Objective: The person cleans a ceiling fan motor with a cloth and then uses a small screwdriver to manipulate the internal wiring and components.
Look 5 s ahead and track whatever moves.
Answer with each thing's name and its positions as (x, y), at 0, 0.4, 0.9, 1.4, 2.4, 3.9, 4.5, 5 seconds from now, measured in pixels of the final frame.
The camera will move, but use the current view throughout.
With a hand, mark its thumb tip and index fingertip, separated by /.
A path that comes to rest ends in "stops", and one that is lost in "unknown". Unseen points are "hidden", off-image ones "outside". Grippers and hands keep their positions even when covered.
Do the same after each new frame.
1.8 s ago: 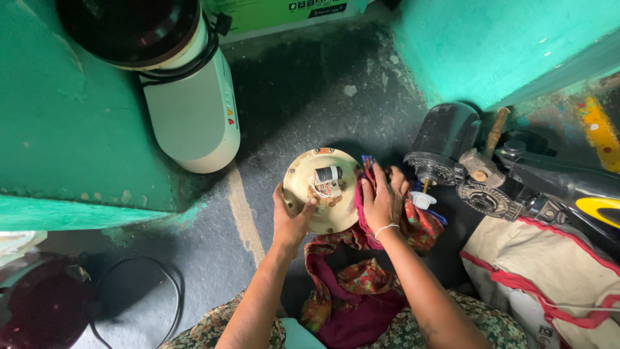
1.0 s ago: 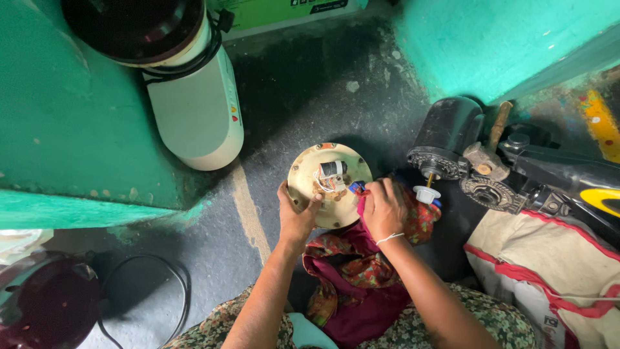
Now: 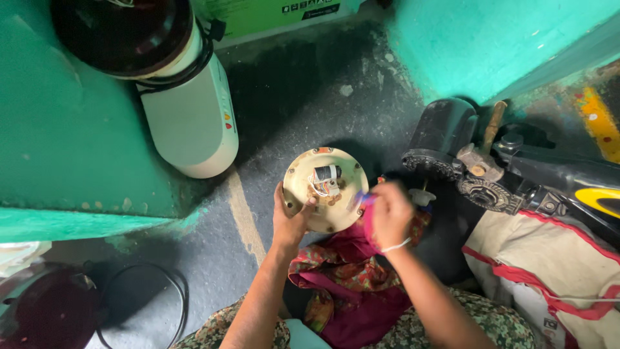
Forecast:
cream ceiling fan motor: (325, 190) (323, 189) (343, 197) (348, 200) (305, 177) (299, 182) (299, 178) (299, 189)
magenta and red patterned cloth: (351, 267) (353, 260) (353, 261) (357, 260) (354, 244) (344, 258) (337, 251) (329, 268)
left hand: (314, 200)/(284, 183) (312, 197)/(279, 179) (320, 196)/(300, 193) (320, 202)/(317, 206) (294, 178)/(283, 162) (252, 173)/(278, 160) stops
right hand: (381, 193)/(374, 189) (364, 181)/(367, 177) (384, 188)/(384, 187) (376, 189)/(382, 181) (389, 184)/(385, 193) (272, 248)/(279, 225) (274, 214)/(276, 200) (335, 178)/(337, 170)

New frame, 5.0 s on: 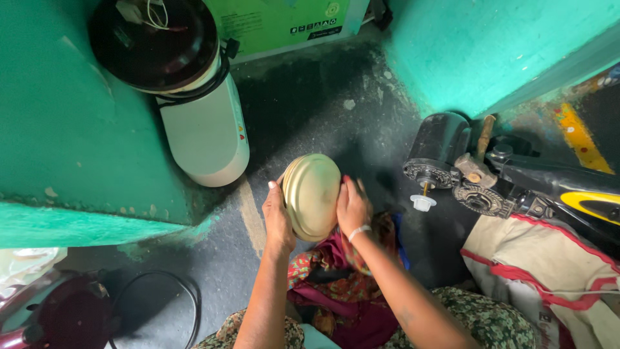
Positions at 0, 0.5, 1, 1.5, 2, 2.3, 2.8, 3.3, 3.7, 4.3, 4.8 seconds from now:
cream ceiling fan motor: (312, 196) (313, 188) (307, 198) (309, 196) (317, 189) (306, 198) (306, 198) (311, 195) (308, 197) (318, 193) (324, 190)
magenta and red patterned cloth: (339, 271) (349, 262) (331, 269) (334, 268) (334, 269) (330, 268) (337, 272) (329, 268) (330, 269) (338, 261) (336, 267)
left hand: (271, 182)/(292, 171) (261, 185)/(290, 173) (263, 185)/(288, 176) (264, 185)/(291, 174) (263, 186)/(289, 175) (264, 185)/(290, 174) (263, 186)/(289, 177) (263, 186)/(287, 175) (264, 186)/(292, 178) (320, 198)/(307, 177) (324, 207)/(313, 185)
right hand: (343, 186)/(344, 179) (295, 210)/(294, 196) (325, 152)/(319, 158) (306, 162)/(298, 151) (290, 194)/(283, 182) (304, 145)/(294, 152) (337, 159)/(333, 159) (291, 187)/(286, 169) (291, 165)/(288, 166) (354, 149)/(345, 152) (308, 186)/(308, 183)

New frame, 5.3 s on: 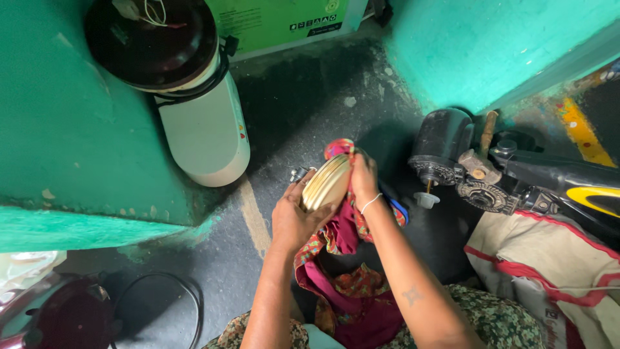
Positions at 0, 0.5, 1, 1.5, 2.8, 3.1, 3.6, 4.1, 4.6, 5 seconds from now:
left hand: (333, 209)/(312, 171) (329, 208)/(308, 172) (334, 205)/(315, 177) (328, 209)/(320, 191) (337, 208)/(312, 171) (321, 205)/(313, 189) (328, 203)/(314, 177) (330, 201)/(316, 176) (334, 205)/(313, 177) (328, 203)/(313, 178)
right hand: (356, 155)/(344, 157) (331, 152)/(322, 153) (365, 158)/(353, 159) (333, 165)/(329, 166) (364, 158)/(350, 161) (300, 185)/(302, 183) (351, 161)/(341, 164) (329, 155)/(320, 154) (331, 160)/(329, 165) (354, 176)/(349, 174)

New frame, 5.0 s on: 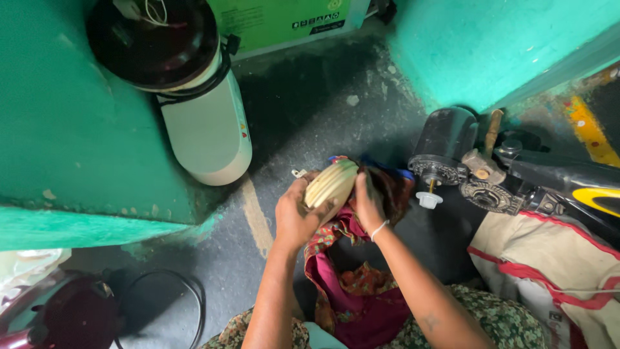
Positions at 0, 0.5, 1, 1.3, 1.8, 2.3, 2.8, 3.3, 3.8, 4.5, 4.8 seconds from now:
cream ceiling fan motor: (331, 188) (354, 202) (343, 196) (337, 191) (339, 191) (340, 188) (344, 187) (344, 186) (346, 182) (351, 177) (357, 177)
magenta and red patterned cloth: (349, 267) (364, 289) (368, 286) stops
left hand: (334, 202)/(319, 177) (359, 220)/(351, 192) (356, 237)/(370, 220) (347, 230)/(358, 217) (290, 192)/(293, 192) (287, 193)/(295, 190) (301, 198)/(299, 186) (319, 223)/(310, 215) (301, 214)/(313, 209) (293, 206)/(312, 198) (302, 204)/(317, 195)
right hand: (360, 175)/(355, 172) (380, 219)/(367, 219) (379, 202)/(363, 205) (368, 212)/(363, 207) (372, 209)/(379, 207) (369, 215)/(373, 212) (357, 229)/(353, 223) (358, 228)/(354, 223) (351, 225)/(351, 217) (335, 218)/(345, 214) (336, 212)/(346, 209)

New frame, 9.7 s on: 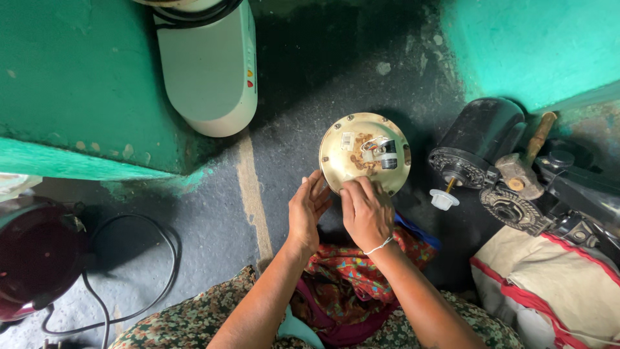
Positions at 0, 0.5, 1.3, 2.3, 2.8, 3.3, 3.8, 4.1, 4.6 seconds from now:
left hand: (304, 179)/(319, 172) (305, 180)/(320, 172) (332, 200)/(331, 196) (351, 213)/(344, 207) (346, 213)/(340, 211) (335, 201)/(335, 203) (335, 198)/(334, 201) (335, 196)/(333, 199) (334, 193)/(333, 199)
right hand: (343, 192)/(345, 186) (346, 197)/(340, 191) (373, 182)/(368, 179) (356, 202)/(360, 195) (358, 203)/(360, 196) (349, 200)/(357, 197) (354, 201)/(352, 197) (351, 202)/(357, 199) (354, 201)/(359, 199)

